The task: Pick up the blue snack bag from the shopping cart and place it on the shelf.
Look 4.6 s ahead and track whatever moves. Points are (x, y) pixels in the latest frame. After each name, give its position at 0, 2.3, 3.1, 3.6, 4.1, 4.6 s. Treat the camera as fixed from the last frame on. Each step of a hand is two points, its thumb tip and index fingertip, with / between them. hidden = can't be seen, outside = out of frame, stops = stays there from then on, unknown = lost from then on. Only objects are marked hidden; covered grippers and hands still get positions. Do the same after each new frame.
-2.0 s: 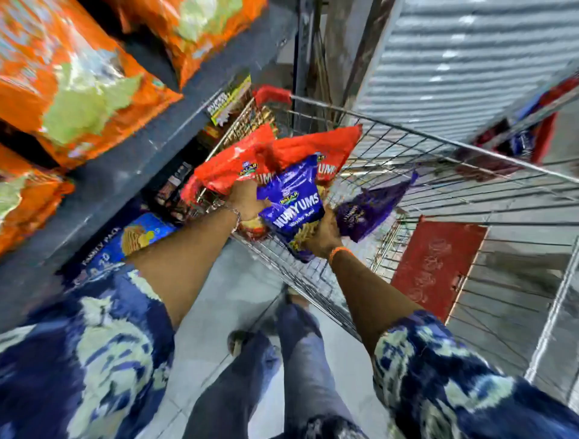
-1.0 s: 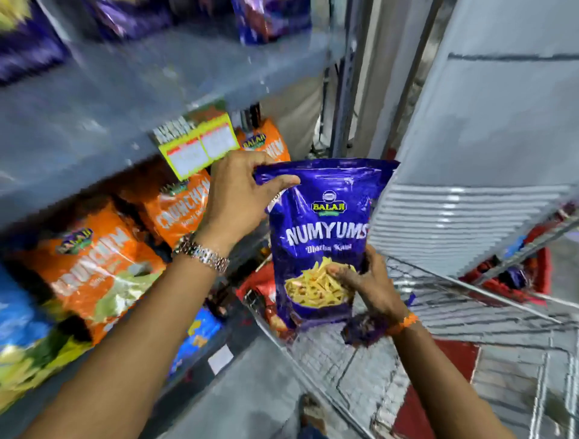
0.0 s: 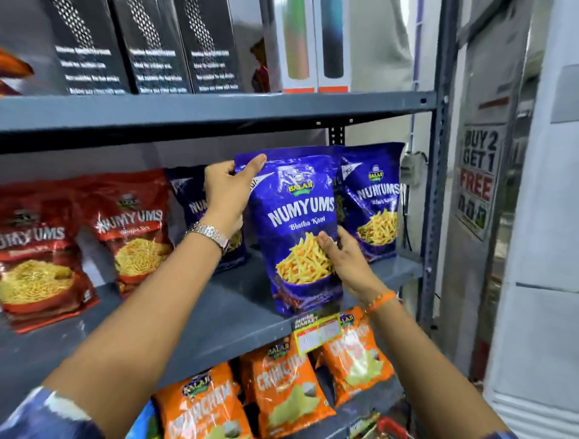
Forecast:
blue Numyums snack bag: (297, 231) hidden hidden (289, 217) stops
blue Numyums snack bag: outside outside outside outside (378, 410) (201, 242)
left hand: (266, 159)/(264, 169) outside outside (376, 367)/(368, 385) (320, 306)/(326, 320) (145, 171)/(161, 176)
right hand: (317, 238)/(314, 233) outside outside outside outside (238, 291)/(240, 262)

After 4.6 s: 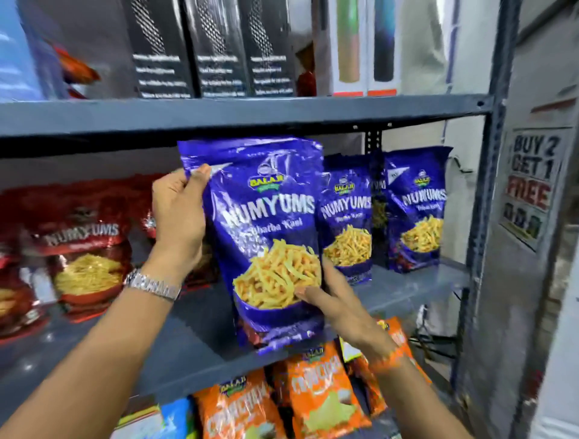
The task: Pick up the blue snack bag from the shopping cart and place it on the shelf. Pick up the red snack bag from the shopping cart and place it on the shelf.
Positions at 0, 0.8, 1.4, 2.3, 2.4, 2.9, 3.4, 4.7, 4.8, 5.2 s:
red Numyums snack bag: outside outside outside outside outside outside outside (194, 321) (118, 297) (33, 284)
left hand: (210, 172)/(224, 177) (222, 190)/(229, 201) (228, 205)/(213, 202) outside outside outside outside (95, 218)/(105, 220) (5, 200)/(15, 212) outside
right hand: (294, 293)/(293, 264) (283, 271)/(286, 252) (299, 280)/(309, 262) outside outside outside outside (216, 412)/(221, 358) (155, 377)/(162, 333) (58, 341)/(73, 301)

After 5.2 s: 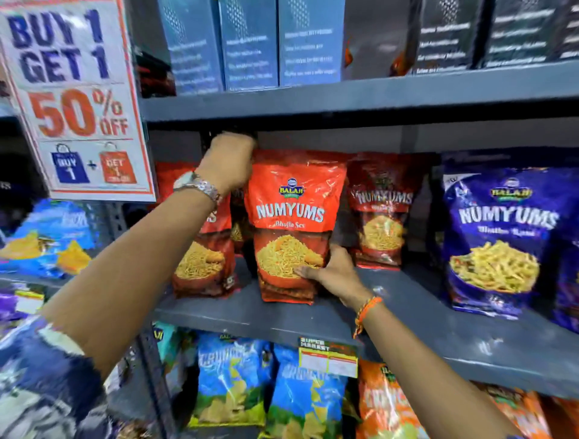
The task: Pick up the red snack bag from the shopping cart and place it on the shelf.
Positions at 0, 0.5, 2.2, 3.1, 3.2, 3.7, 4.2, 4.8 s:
red Numyums snack bag: hidden hidden outside outside outside outside (469, 306) (374, 234)
left hand: (247, 158)/(241, 153) (247, 163)/(241, 158) outside outside outside outside (399, 173)/(396, 168) (335, 157)/(312, 158)
right hand: (295, 273)/(305, 247) (291, 269)/(306, 241) outside outside outside outside (454, 409)/(461, 341) (371, 291)/(380, 254)

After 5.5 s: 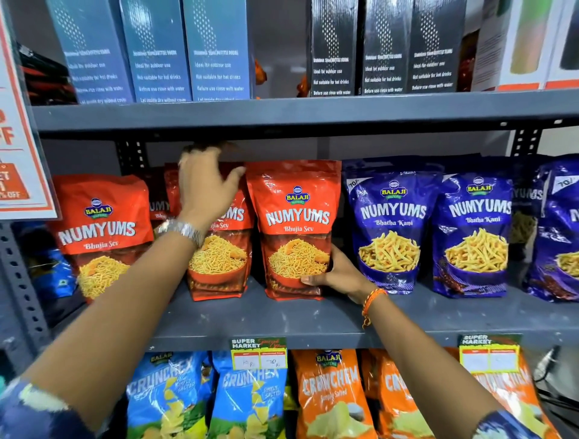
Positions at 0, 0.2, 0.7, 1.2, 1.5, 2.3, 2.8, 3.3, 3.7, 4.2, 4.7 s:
blue Numyums snack bag: (473, 231) (473, 231) (473, 231) (473, 231) (473, 231) (473, 231) (473, 231) (471, 230) (477, 231) (489, 237) (488, 237)
red Numyums snack bag: (220, 235) (220, 235) (215, 230) (214, 231) (212, 237) (208, 239) (203, 239) stops
left hand: (233, 175)/(225, 172) (213, 259)/(198, 251) (228, 283)/(198, 263) (220, 283)/(199, 262) (218, 290)/(198, 267) (215, 294)/(190, 272) (342, 317)/(323, 283) (402, 284)/(354, 253) (392, 277)/(370, 257) (397, 283)/(371, 264) (399, 283)/(370, 266)
right hand: (303, 284)/(312, 249) (307, 287)/(318, 249) (298, 281)/(316, 244) (305, 286)/(314, 259) (308, 292)/(318, 261) (310, 293)/(321, 260) (452, 307)/(474, 290) (481, 282)/(498, 248) (479, 275)/(487, 252) (501, 281)/(503, 257) (501, 282)/(506, 256)

